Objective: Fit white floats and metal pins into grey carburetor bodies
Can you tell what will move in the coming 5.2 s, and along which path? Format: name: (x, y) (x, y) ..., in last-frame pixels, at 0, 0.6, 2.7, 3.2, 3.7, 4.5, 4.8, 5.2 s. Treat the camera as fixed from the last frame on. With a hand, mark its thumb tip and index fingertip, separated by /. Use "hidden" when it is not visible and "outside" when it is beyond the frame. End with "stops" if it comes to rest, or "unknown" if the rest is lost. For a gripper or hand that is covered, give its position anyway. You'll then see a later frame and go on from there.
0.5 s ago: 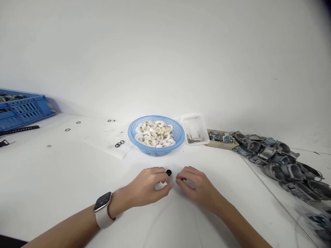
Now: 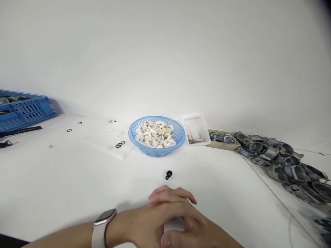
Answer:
grey carburetor body: hidden hidden (94, 147) (88, 143) (130, 179) (176, 192) (177, 188) (177, 184)
left hand: outside/(207, 221) outside/(206, 216) (88, 152)/(102, 142) (87, 144)/(90, 132) (137, 176)/(141, 166) (179, 182)/(176, 177) (174, 180)/(170, 171) (173, 205)/(167, 180)
right hand: (162, 247)/(152, 201) (161, 227)/(151, 201) (208, 158)/(193, 174) (207, 158)/(193, 174) (179, 201)/(177, 180) (180, 208)/(178, 170) (180, 200)/(177, 166) (179, 194)/(176, 166)

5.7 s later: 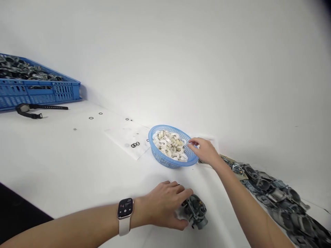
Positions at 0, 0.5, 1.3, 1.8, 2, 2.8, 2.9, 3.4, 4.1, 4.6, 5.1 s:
white plastic float: hidden (181, 143) (198, 202) (194, 204) (194, 204) (194, 204) (194, 204) (194, 203) (194, 205) stops
thin metal pin: hidden hidden hidden hidden hidden hidden hidden (204, 156) (204, 201) stops
left hand: (187, 229)/(192, 197) (190, 230)/(190, 197) (193, 226)/(194, 200) (194, 223)/(196, 200) (196, 219)/(196, 201) (196, 218)/(197, 201) (197, 218)/(197, 201) (197, 217)/(197, 200) (197, 216)/(198, 201) (199, 215)/(199, 203) (197, 217)/(197, 204)
right hand: (189, 145)/(189, 145) (180, 144)/(181, 143) (193, 198)/(200, 198) (216, 176)/(219, 178) (212, 164)/(213, 166) (198, 158)/(199, 155) (199, 157)/(199, 155) (204, 158)/(203, 156) (206, 196)/(205, 180) (204, 197)/(203, 178) (207, 212)/(203, 184)

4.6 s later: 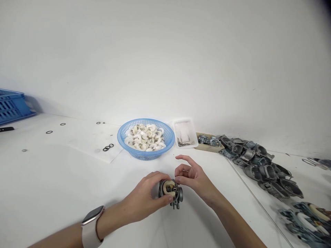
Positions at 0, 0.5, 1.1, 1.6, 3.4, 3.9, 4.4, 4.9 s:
small black cap: hidden hidden hidden (156, 177) (156, 177) (156, 177) (157, 184) (158, 186)
left hand: (172, 196)/(173, 185) (171, 199)/(171, 186) (171, 198)/(170, 187) (164, 177)/(165, 174) (159, 192)/(158, 190) (150, 180)/(153, 177) (153, 186)/(156, 182) (155, 191)/(155, 187)
right hand: (175, 178)/(176, 159) (180, 191)/(174, 165) (180, 191)/(172, 168) (177, 207)/(166, 171) (278, 150)/(280, 145) (164, 183)/(156, 176) (167, 187)/(159, 187) (165, 185)/(160, 190)

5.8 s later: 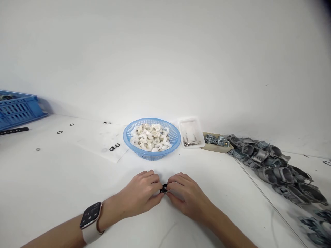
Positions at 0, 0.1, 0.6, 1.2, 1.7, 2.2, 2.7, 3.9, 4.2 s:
left hand: (161, 192)/(158, 194) (160, 192)/(157, 195) (161, 192)/(157, 195) (162, 180)/(161, 192) (162, 182)/(159, 192) stops
right hand: (171, 192)/(168, 194) (171, 192)/(168, 195) (171, 192)/(167, 194) (175, 190)/(165, 182) (173, 196)/(164, 188) (174, 194)/(165, 188) (175, 195)/(165, 188) stops

